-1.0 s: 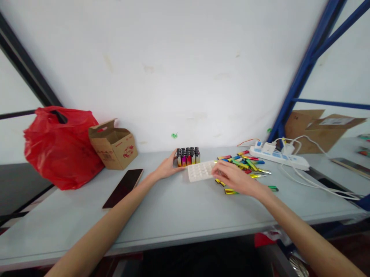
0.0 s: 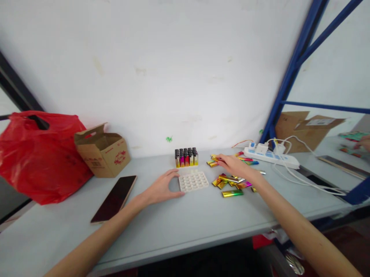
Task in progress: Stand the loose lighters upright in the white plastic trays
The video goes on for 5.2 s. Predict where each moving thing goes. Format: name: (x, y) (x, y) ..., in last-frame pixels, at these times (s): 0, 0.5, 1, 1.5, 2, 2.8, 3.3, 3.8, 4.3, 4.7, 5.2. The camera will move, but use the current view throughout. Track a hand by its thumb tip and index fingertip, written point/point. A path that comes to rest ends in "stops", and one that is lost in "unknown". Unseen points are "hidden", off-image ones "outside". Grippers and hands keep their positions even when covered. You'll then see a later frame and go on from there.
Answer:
red and gold lighter: (216, 157) (196, 162) (197, 167) (195, 167) (187, 170) stops
magenta and gold lighter: (213, 164) (213, 164) (213, 164) (213, 164) (213, 164) (213, 164) (214, 164) (210, 164) (204, 163) (201, 166) (199, 165)
right hand: (218, 163)/(215, 162) (193, 150)/(193, 159) (194, 157)/(199, 170) (193, 157)/(190, 167) (186, 166)/(186, 164) (217, 164)/(210, 161) (214, 167)/(213, 166) unknown

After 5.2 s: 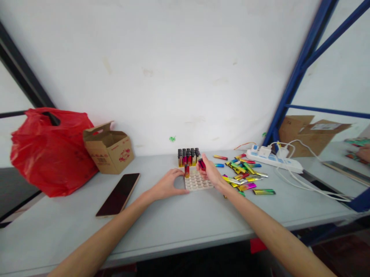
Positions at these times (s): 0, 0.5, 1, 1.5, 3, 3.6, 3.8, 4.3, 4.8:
magenta and gold lighter: (202, 165) (194, 175) (188, 174) (187, 173) (187, 173) (187, 173) (187, 173) (187, 173) hidden
blue and gold lighter: (219, 165) (219, 165) (219, 165) hidden (208, 159) (206, 162) (200, 166) (191, 175) (187, 176)
right hand: (201, 153)/(199, 169) (189, 167)/(195, 172) (185, 171)/(191, 174) (202, 160)/(204, 164) (200, 155)/(201, 162) (199, 158)/(203, 167) (193, 165)/(197, 171) (187, 176)/(190, 178) (212, 156)/(210, 154)

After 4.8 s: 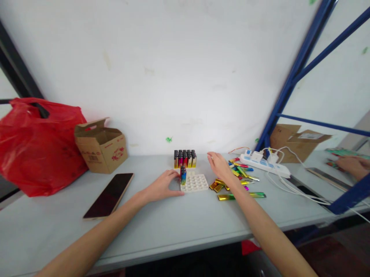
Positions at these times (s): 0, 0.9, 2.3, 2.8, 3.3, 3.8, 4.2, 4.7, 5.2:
red and gold lighter: (213, 159) (206, 156) (195, 175) (188, 179) (184, 180) stops
green and gold lighter: hidden hidden hidden hidden hidden (222, 163) (206, 163) (202, 167) (194, 175)
right hand: (208, 158)/(206, 156) (208, 151)/(208, 153) (188, 169)/(196, 176) (185, 179)/(186, 180) (211, 158)/(212, 161) (222, 165)/(222, 165) (203, 154)/(203, 166) (200, 158)/(201, 172) (188, 171)/(194, 176)

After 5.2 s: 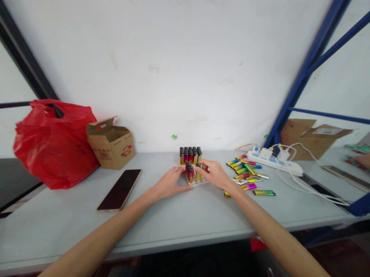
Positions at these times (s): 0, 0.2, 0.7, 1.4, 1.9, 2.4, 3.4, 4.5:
green and gold lighter: (199, 172) (195, 175) (190, 179) (185, 181) stops
red and gold lighter: hidden hidden hidden hidden (217, 162) (211, 161) (206, 163) (193, 171)
left hand: (193, 188)/(190, 173) (192, 188)/(190, 173) (193, 188)/(189, 174) (189, 189)/(188, 174) (188, 189)/(188, 174) (186, 190)/(188, 174) (189, 193)/(188, 174) (189, 193)/(188, 174)
right hand: (194, 168)/(199, 172) (194, 169)/(196, 174) (190, 181)/(196, 183) (225, 162)/(228, 157) (216, 160)/(219, 160) (212, 163)/(212, 160) (200, 160)/(205, 170) (189, 172)/(194, 177)

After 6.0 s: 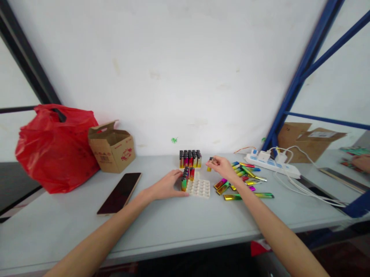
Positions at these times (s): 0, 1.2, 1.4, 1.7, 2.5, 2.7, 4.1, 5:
gold metallic lighter: (210, 165) (204, 168) (199, 178) (194, 177) stops
blue and gold lighter: hidden hidden (257, 170) (257, 170) (257, 170) (257, 170) hidden (201, 166)
right hand: (206, 162)/(209, 166) (198, 166)/(201, 172) (194, 170)/(201, 177) (191, 174)/(196, 178) (205, 163)/(207, 170) (230, 163)/(235, 158) (240, 167)/(239, 165) (195, 164)/(194, 168)

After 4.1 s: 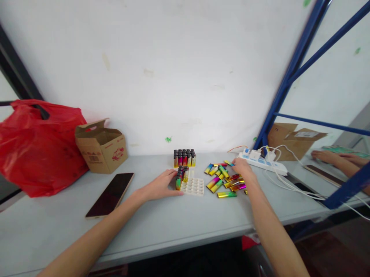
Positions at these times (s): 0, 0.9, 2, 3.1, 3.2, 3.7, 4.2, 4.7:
blue and gold lighter: hidden (195, 165) (193, 176) (186, 178) stops
blue and gold lighter: (209, 168) (209, 168) (209, 168) (209, 168) (209, 168) (205, 169) (204, 160) (202, 163)
right hand: (233, 166)/(232, 163) (189, 163)/(188, 167) (188, 171)/(189, 172) (209, 162)/(204, 161) (213, 165)/(207, 161) (210, 169)/(208, 168) (206, 154)/(205, 156) (196, 159)/(201, 170)

